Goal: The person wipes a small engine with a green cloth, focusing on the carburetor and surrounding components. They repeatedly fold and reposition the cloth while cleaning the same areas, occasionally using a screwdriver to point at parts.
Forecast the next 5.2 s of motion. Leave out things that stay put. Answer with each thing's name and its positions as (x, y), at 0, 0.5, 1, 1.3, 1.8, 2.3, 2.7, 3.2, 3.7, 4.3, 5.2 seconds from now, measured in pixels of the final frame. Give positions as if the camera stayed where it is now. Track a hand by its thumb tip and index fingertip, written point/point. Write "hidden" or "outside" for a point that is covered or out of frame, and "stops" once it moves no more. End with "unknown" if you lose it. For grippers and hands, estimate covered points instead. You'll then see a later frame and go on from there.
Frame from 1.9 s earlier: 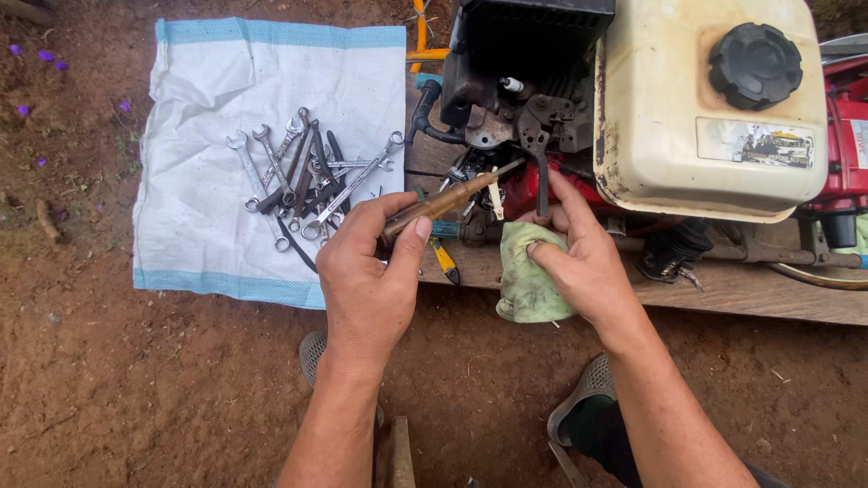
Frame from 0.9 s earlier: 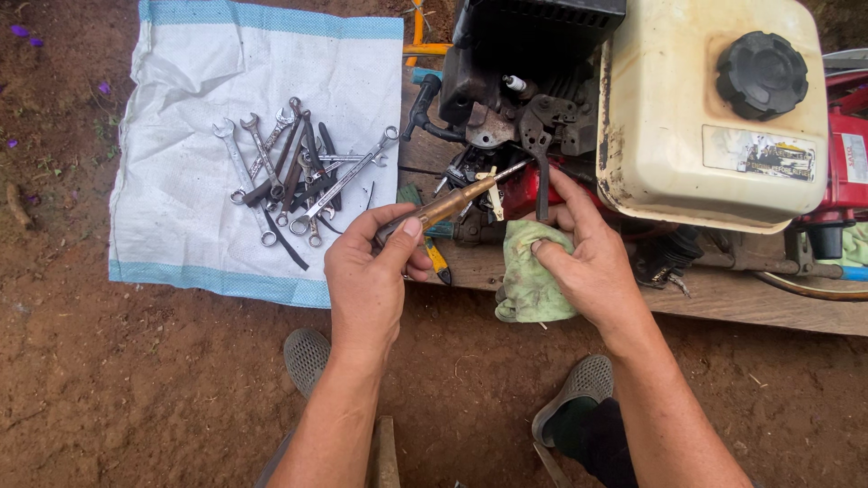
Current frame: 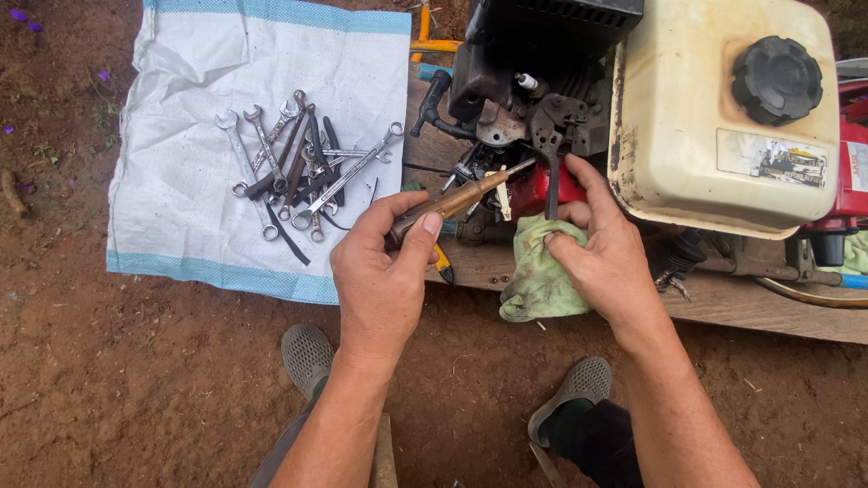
wooden-handled screwdriver: (454, 202) (460, 203) (453, 201) (455, 200) (468, 205) (457, 204) (460, 208) (483, 227) (475, 232) (339, 197) (361, 222)
stained green cloth: (540, 271) (539, 269) (538, 269) (537, 268) (536, 269) (537, 276) (548, 278) (548, 276) (548, 276) (561, 312) (554, 371)
left hand: (435, 218)/(427, 199) (444, 221)/(432, 198) (431, 217)/(424, 199) (436, 213)/(430, 196) (456, 222)/(443, 198) (438, 220)/(430, 205) (441, 229)/(431, 213) (475, 256)/(470, 256) (461, 256)/(456, 258) (335, 224)/(348, 232) (565, 370)/(559, 330)
right hand: (551, 240)/(574, 158) (551, 240)/(574, 156) (551, 240)/(574, 159) (550, 241)/(572, 158) (550, 239)/(574, 156) (558, 250)/(563, 164) (563, 245)/(563, 161) (555, 244)/(560, 164) (559, 243)/(566, 163) (564, 289)/(555, 237) (558, 356)/(542, 318)

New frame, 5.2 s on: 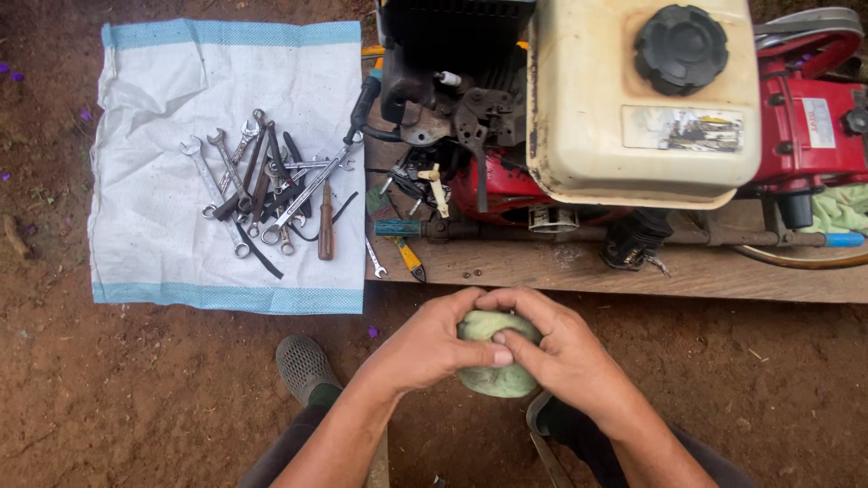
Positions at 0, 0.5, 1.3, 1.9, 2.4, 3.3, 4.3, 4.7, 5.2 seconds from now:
stained green cloth: (496, 352) (499, 349) (586, 274) (577, 259) (560, 280) (524, 431) (451, 387) (458, 368) (503, 343)
left hand: (503, 351)/(504, 312) (521, 335)/(523, 320) (577, 283)/(570, 267) (421, 345)/(426, 336) (445, 340)/(447, 342) (507, 457)/(495, 408) (441, 370)/(451, 354) (471, 408)/(494, 393) (419, 350)/(417, 342)
right hand: (499, 337)/(483, 301) (551, 313)/(527, 263) (623, 240)/(624, 233) (629, 176)/(650, 148) (585, 269)/(585, 269) (557, 373)/(539, 355) (493, 334)/(470, 361) (489, 340)/(475, 331) (557, 324)/(546, 317)

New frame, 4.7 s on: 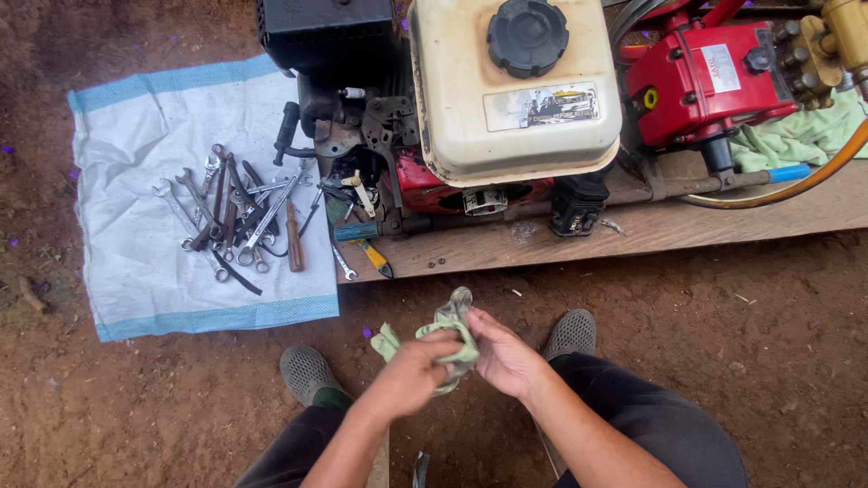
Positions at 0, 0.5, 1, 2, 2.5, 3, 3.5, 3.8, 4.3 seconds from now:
stained green cloth: (441, 342) (483, 316) (421, 304) (441, 314) (448, 317) (454, 320) (459, 323) (441, 306) (403, 349)
small round brown bowl: hidden hidden hidden hidden hidden hidden (504, 303) (482, 313) (452, 327)
left hand: (453, 375)/(474, 360) (403, 329)/(402, 323) (406, 295)/(414, 288) (444, 315)/(442, 295) (463, 354)/(461, 338) unknown
right hand: (467, 314)/(457, 308) (536, 294)/(523, 288) (474, 331)/(470, 282) (530, 287)/(529, 285) (516, 286)/(516, 286) (514, 289)/(514, 290) (521, 309)/(523, 310) (507, 324)/(509, 323) (488, 340)/(501, 336)

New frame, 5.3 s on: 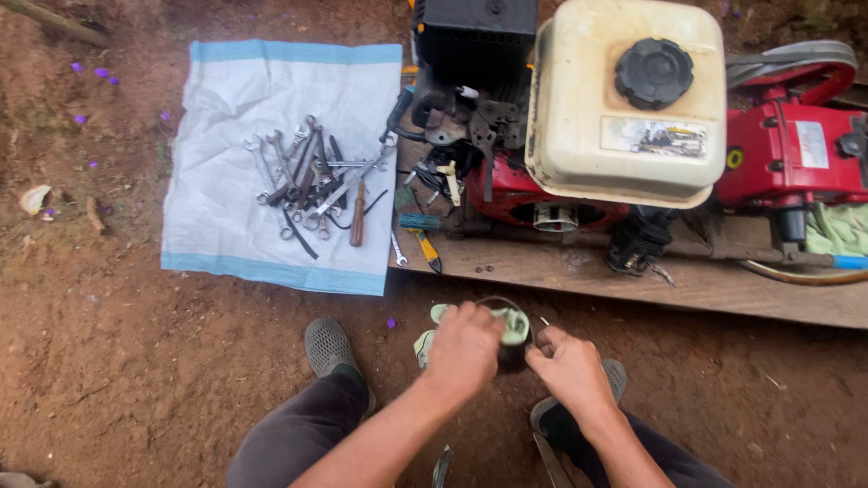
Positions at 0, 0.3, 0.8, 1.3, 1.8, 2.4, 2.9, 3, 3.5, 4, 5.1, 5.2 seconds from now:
stained green cloth: (488, 329) (467, 306) (464, 335) (464, 295) (470, 300) (465, 305) (443, 311) (443, 311) (465, 297) (502, 354) (499, 298) (504, 304)
small round brown bowl: (502, 335) (502, 327) (489, 350) (514, 308) hidden hidden hidden hidden hidden hidden hidden hidden
left hand: (483, 335)/(495, 323) (467, 304)/(472, 286) (454, 321)/(467, 307) (449, 304)/(455, 293) (458, 301)/(464, 291) (458, 290)/(470, 275) (419, 279)/(447, 267) (418, 281)/(445, 268) (419, 277)/(444, 268) (458, 311)/(462, 308) (435, 289)/(442, 276) (435, 283)/(433, 260)
right hand: (531, 351)/(537, 349) (535, 341)/(541, 342) (518, 359)/(526, 358) (525, 319)/(523, 327) (504, 278)/(480, 290) (500, 270)/(494, 268) (523, 272)/(502, 267) (508, 286)/(492, 293) (538, 290)/(534, 299) (502, 298)/(502, 279) (559, 264)/(550, 255) (552, 265)/(551, 251)

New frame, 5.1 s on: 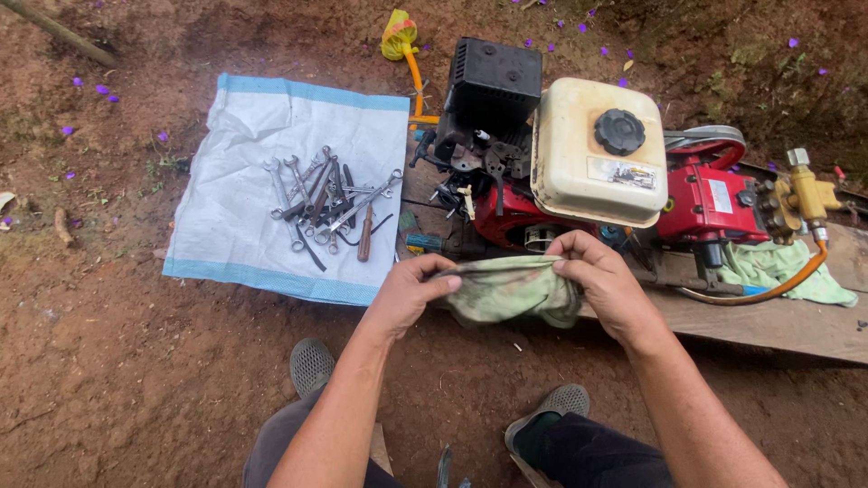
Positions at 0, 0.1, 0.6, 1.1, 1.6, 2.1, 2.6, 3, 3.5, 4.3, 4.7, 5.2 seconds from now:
stained green cloth: (510, 290) (513, 295) (516, 292) (507, 278) (513, 328) (510, 344) (492, 339) (486, 355) (475, 360) (464, 351) (473, 357) (474, 362)
left hand: (459, 280)/(461, 273) (456, 277)/(452, 260) (511, 324)/(505, 285) (503, 295)/(497, 286) (511, 300)/(506, 326) (488, 339)/(483, 322) (478, 338)/(482, 313) (468, 346)/(479, 337) (445, 352)/(446, 341) (431, 345)/(433, 334) (463, 358)/(465, 341) (462, 366)/(476, 349)
right hand: (558, 265)/(551, 257) (554, 264)/(554, 254) (547, 274)/(534, 242) (545, 278)/(532, 249) (509, 337)/(503, 309) (575, 317)/(551, 310) (522, 335)/(506, 319) (497, 356)/(498, 344) (497, 356)/(484, 343) (478, 347)/(474, 333) (485, 352)/(478, 342) (487, 361)/(491, 349)

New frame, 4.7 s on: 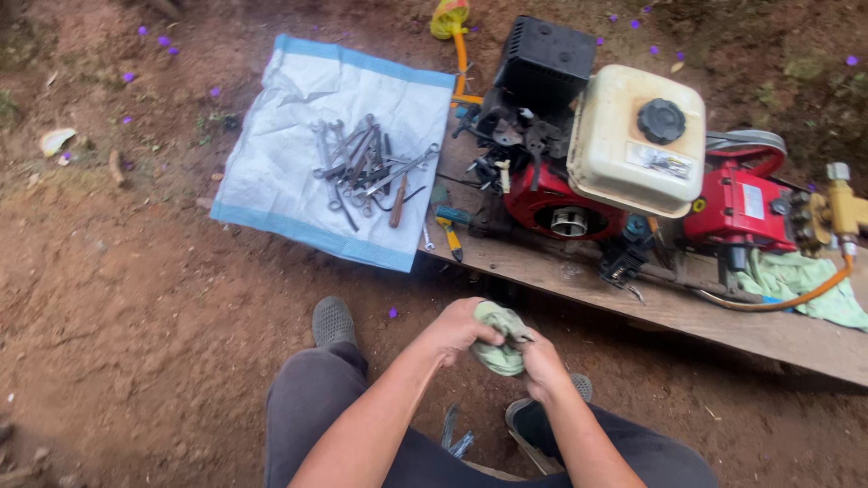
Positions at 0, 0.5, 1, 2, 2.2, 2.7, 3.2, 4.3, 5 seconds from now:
stained green cloth: (499, 338) (500, 343) (510, 331) (496, 296) (491, 298) (507, 329) (531, 364) (528, 330) (545, 61)
left hand: (491, 336)/(495, 320) (489, 344)/(504, 330) (494, 294)/(502, 305) (407, 236)/(419, 234) (390, 230)/(403, 226) (536, 304)/(543, 296) (549, 421)/(544, 401) (508, 340)/(521, 280) (564, 103)/(565, 83)
right hand: (510, 335)/(504, 326) (512, 344)/(516, 334) (539, 325)/(519, 308) (592, 294)/(573, 288) (596, 316)/(581, 315) (512, 356)/(524, 320) (550, 311)/(540, 306) (604, 301)/(590, 301) (626, 114)/(636, 75)

